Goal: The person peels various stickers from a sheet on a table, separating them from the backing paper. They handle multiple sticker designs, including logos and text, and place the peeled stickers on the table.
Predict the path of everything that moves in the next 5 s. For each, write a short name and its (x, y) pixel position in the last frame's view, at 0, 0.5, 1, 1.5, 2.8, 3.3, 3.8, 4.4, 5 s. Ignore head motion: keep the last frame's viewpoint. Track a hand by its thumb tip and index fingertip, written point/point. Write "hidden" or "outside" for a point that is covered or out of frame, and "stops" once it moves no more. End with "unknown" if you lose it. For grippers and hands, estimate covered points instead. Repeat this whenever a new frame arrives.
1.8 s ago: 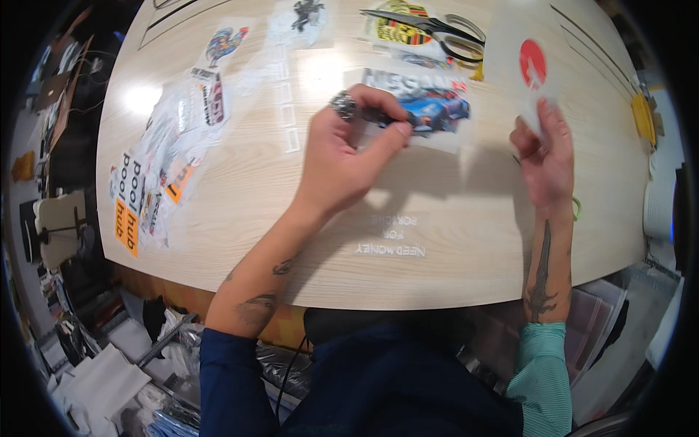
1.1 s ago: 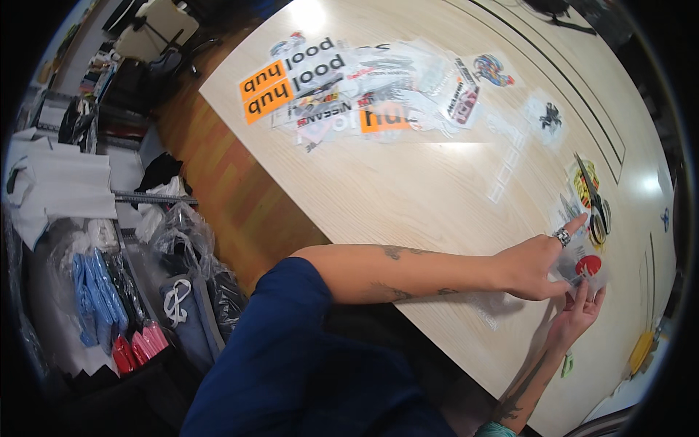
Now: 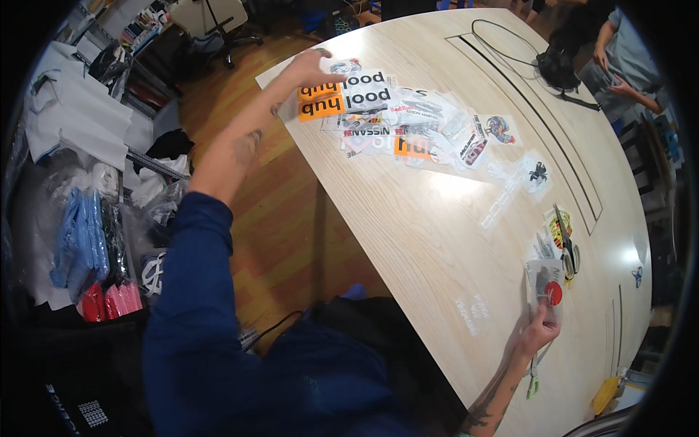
red sun sticker sheet: (545, 288) (554, 289) (553, 290) (555, 291) (566, 306) (547, 274) (540, 217) (555, 228) (558, 228)
blue Nissan car sticker: (542, 284) (549, 285) (547, 286) (548, 287) hidden (542, 272) (527, 209) hidden hidden
pool hub sheet with black lettering: (343, 95) (339, 81) (355, 69) (538, 160) (512, 260) stops
left hand: (340, 81)/(326, 58) (328, 83)/(325, 68) (352, 53)/(351, 44) (520, 166)/(530, 150) (550, 310)/(549, 287) (538, 272)/(535, 265) (522, 215)/(519, 207) (546, 216)/(538, 189) (492, 277)/(502, 221)
right hand: (542, 303)/(547, 297) (552, 301)/(557, 295) (551, 302)/(556, 295) (552, 302)/(558, 296) (563, 323)/(568, 312) (570, 300)/(572, 290) (553, 264)/(569, 254) (568, 258)/(576, 248) (577, 250)/(584, 243)

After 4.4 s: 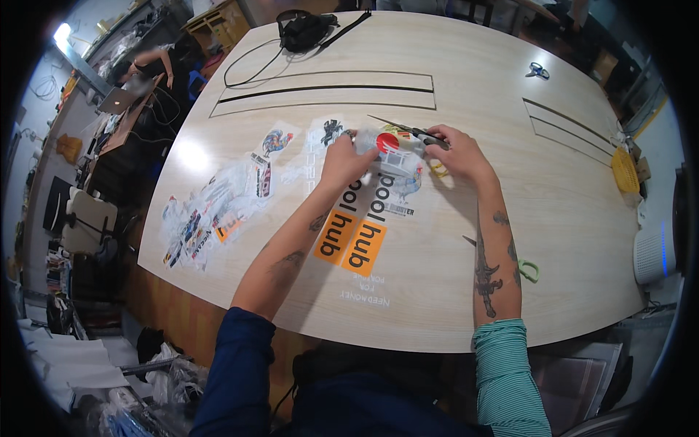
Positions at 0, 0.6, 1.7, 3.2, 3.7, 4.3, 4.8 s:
pool hub sheet with white lettering: (220, 235) (220, 235) (220, 235) (220, 235) (232, 258) (234, 272) (275, 319)
black-handled scissors: (417, 133) (405, 147) (412, 149) stops
yellow Porsche crest sticker: hidden hidden hidden hidden (236, 233) (224, 238) (222, 248)
left hand: (372, 149)/(350, 138) (368, 244)/(330, 200) (275, 281)/(253, 263) (276, 293)/(250, 268) (272, 292)/(253, 270) (244, 270)/(237, 245) (230, 246)/(226, 224)
right hand: (428, 151)/(432, 134) (397, 148)/(401, 133) (382, 260)/(376, 236) (303, 279)/(288, 249) (245, 236)/(238, 206) (288, 330)/(274, 289) (312, 335)/(298, 290)

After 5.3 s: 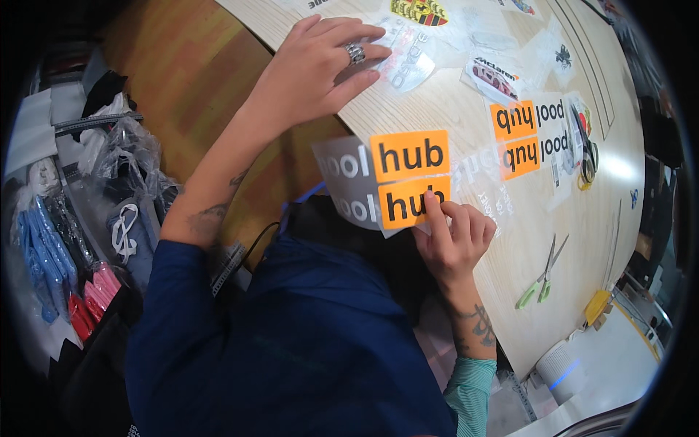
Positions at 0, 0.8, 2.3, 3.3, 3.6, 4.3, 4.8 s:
pool hub sheet with white lettering: (378, 182) (453, 252) (591, 251) (588, 242) (588, 249) (591, 248) (591, 235)
white 'Need money for Porsche' sticker: (499, 200) (499, 200) (499, 200) (501, 37) (496, 17) hidden hidden
left hand: (375, 74)/(388, 50) (476, 179)/(485, 144) (510, 141)/(509, 113) (516, 46)/(522, 50) (497, 16)/(487, 7) (532, 150)/(545, 91) (572, 184)/(583, 145)
right hand: (422, 216)/(433, 192) (469, 268)/(465, 274) (591, 254)/(599, 259) (588, 249)/(595, 248) (588, 250)/(595, 251) (577, 239)/(593, 248) (570, 237)/(591, 243)

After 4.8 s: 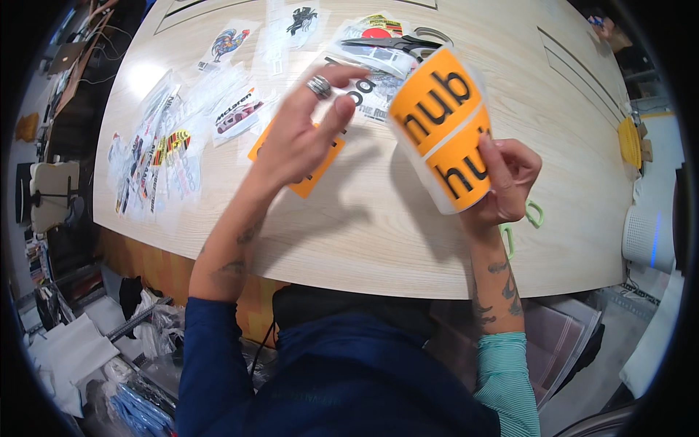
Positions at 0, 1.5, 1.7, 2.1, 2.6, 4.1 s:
pool hub sheet with white lettering: (431, 142) (425, 175) (426, 176) (444, 197) (436, 158) (414, 155)
Oracle Red Bull sticker: hidden (518, 103) (365, 74) (216, 84) (215, 73) (215, 73)
yellow Porsche crest sticker: (175, 142) (175, 142) (175, 142) (175, 142) (175, 142) (194, 140)
left hand: (369, 121)/(353, 69) (402, 154)/(389, 113) (420, 162)/(420, 120) (434, 166)/(439, 166) (422, 155)/(424, 109) (169, 178)/(164, 161)
right hand: (455, 154)/(474, 135) (547, 139)/(523, 120) (459, 67)/(418, 67) (234, 58)/(251, 44) (485, 74)/(498, 63) (213, 189)/(207, 156)

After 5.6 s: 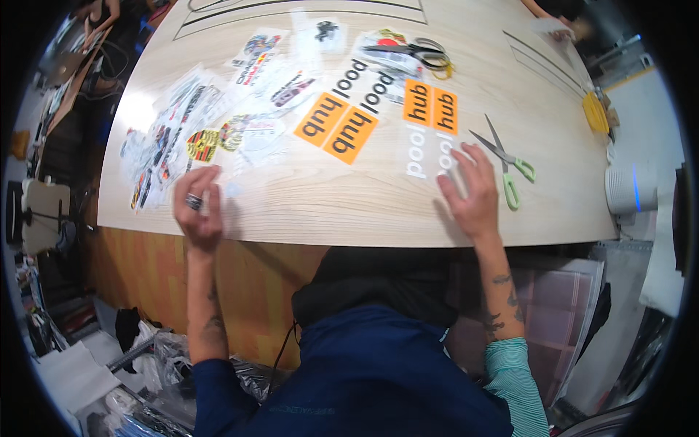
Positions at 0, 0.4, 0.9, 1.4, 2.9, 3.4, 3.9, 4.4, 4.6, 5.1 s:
pool hub sheet with white lettering: (430, 130) (430, 130) (425, 140) (420, 143) (464, 90) outside outside outside outside outside
left hand: (216, 186)/(218, 169) (416, 136)/(401, 117) (414, 153)/(431, 106) (416, 153)/(439, 119) (406, 88)/(411, 78) outside unknown
right hand: (436, 181)/(449, 154) (501, 167)/(513, 150) (450, 128)/(467, 104) (444, 159)/(456, 121) (520, 114)/(513, 109) (619, 63)/(610, 45) (626, 84)/(631, 65) (607, 72)/(620, 58) (606, 68)/(619, 55) (610, 50)/(606, 37)

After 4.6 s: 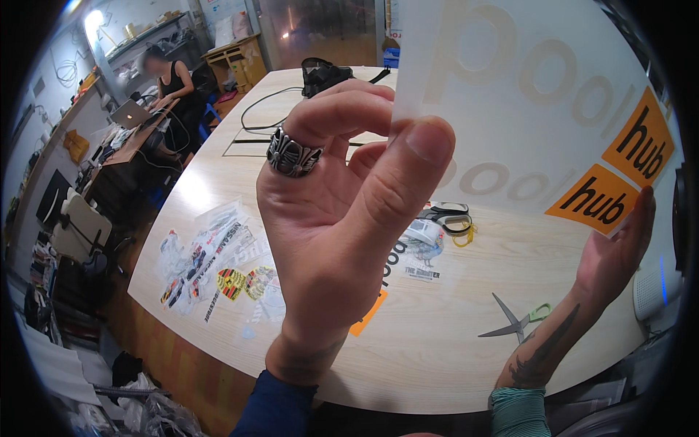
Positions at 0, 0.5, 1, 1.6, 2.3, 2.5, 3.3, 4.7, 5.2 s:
pool hub sheet with white lettering: (541, 133) (510, 129) (501, 179) (498, 183) (510, 143) (501, 152) (505, 164) (577, 189) (553, 191)
left hand: (360, 134)/(364, 99) (306, 116)/(300, 68) (284, 154)/(277, 139) (278, 165)/(271, 172) (264, 136)/(295, 86) (297, 159)/(309, 105) (265, 131)/(295, 95) (201, 406)/(230, 372) (187, 378)/(222, 375)
right hand: (629, 208)/(645, 179) (634, 193)/(631, 171) (605, 231)/(626, 203) (599, 218)/(622, 212) (628, 203)/(613, 193) (630, 193)/(611, 191) (619, 188)/(607, 184) (627, 187)/(611, 178) (626, 190)/(606, 175)

